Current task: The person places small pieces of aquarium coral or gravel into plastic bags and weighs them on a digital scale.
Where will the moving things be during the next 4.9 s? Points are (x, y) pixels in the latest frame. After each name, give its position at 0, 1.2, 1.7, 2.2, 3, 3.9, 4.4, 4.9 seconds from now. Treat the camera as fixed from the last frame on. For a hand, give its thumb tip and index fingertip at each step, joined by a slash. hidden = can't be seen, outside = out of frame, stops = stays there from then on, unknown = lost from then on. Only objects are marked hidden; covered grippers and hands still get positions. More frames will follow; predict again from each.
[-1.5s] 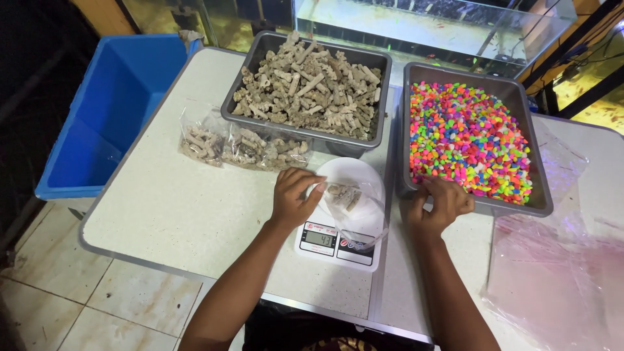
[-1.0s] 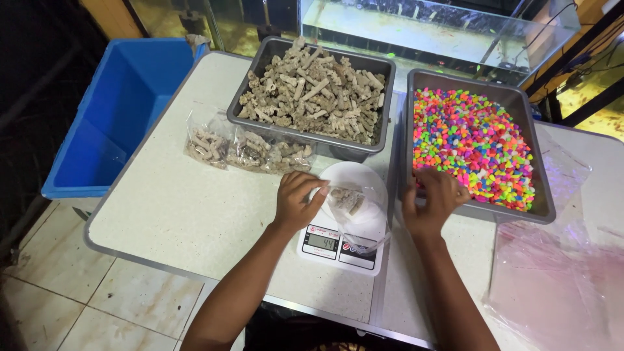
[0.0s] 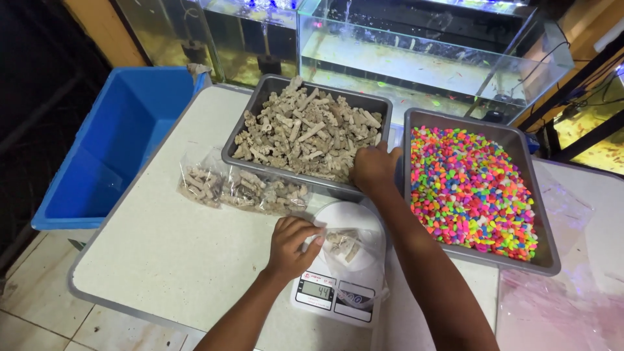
right hand: (352, 170)/(361, 172) (373, 281)/(371, 265) (362, 264)/(351, 261) (425, 241)/(415, 243) (412, 240)/(418, 242) (397, 205)/(402, 202) (367, 165)/(370, 163) (363, 166)/(369, 163)

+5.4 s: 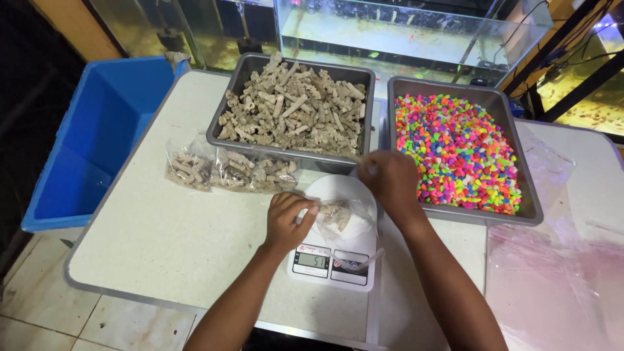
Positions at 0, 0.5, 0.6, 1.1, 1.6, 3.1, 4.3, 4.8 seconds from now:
long thin coral stick: (354, 159) (367, 244) (367, 245) (329, 226) (329, 226) hidden hidden hidden
left hand: (317, 206)/(318, 205) (315, 206)/(318, 203) (314, 205)/(317, 203) (313, 204)/(315, 204) (312, 203)/(313, 203) (339, 243)/(329, 189) (312, 217)/(312, 188) (291, 211)/(306, 191)
right hand: (359, 171)/(364, 170) (379, 257)/(381, 258) (374, 252)/(375, 252) (342, 229)/(343, 233) (400, 205)/(397, 203) (368, 211)/(369, 197) (369, 252)/(379, 205) (398, 198)/(400, 192)

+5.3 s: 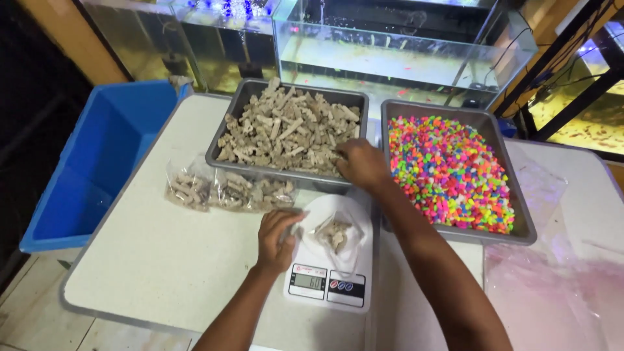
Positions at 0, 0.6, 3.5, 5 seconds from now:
left hand: (290, 237)/(306, 215) (300, 244)/(309, 221) (300, 227)/(308, 216) (306, 229)/(310, 223)
right hand: (337, 162)/(336, 151) (340, 164)/(345, 152) (405, 272)/(402, 262) (353, 150)/(353, 141)

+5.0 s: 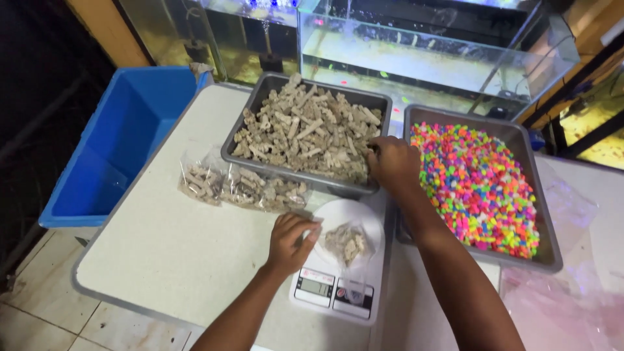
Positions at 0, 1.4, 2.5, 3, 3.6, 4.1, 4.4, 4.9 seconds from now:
left hand: (316, 233)/(320, 227) (314, 226)/(318, 222) (313, 253)/(320, 211) (310, 246)/(321, 214) (311, 245)/(321, 216) (312, 244)/(322, 217) stops
right hand: (370, 153)/(371, 145) (383, 250)/(381, 257) (392, 243)/(394, 238) (395, 245)/(395, 239) (400, 243)/(402, 239) (400, 243)/(402, 239) (391, 245)/(393, 240) (393, 242)/(395, 238)

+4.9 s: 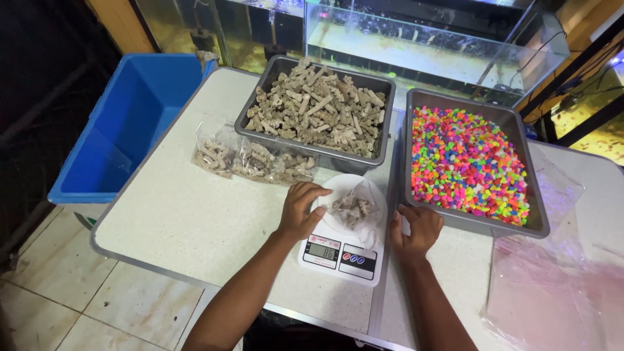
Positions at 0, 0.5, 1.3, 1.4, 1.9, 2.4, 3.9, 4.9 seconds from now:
left hand: (323, 208)/(331, 193) (324, 207)/(331, 194) (325, 207)/(332, 195) (326, 207)/(333, 195) (329, 212)/(334, 198) (329, 217)/(335, 204) (347, 234)/(338, 188) (353, 230)/(348, 174)
right hand: (397, 214)/(398, 210) (397, 213)/(399, 210) (398, 212)/(400, 209) (401, 208)/(403, 205) (377, 137)/(382, 127) (366, 121)/(368, 123) (386, 228)/(390, 212) (379, 219)/(385, 205)

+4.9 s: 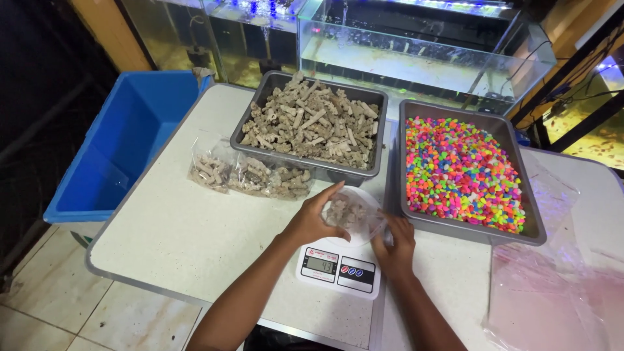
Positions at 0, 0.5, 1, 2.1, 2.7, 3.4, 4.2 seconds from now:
left hand: (348, 240)/(341, 183) (339, 241)/(332, 192) (321, 218)/(324, 191) (319, 219)/(328, 195) (321, 217)/(330, 197) (325, 221)/(330, 196) (329, 220)/(326, 189)
right hand: (374, 227)/(379, 213) (381, 230)/(385, 215) (386, 224)/(389, 215) (368, 145)/(368, 135) (368, 141)/(369, 134) (377, 182)/(382, 170) (403, 208)/(403, 208)

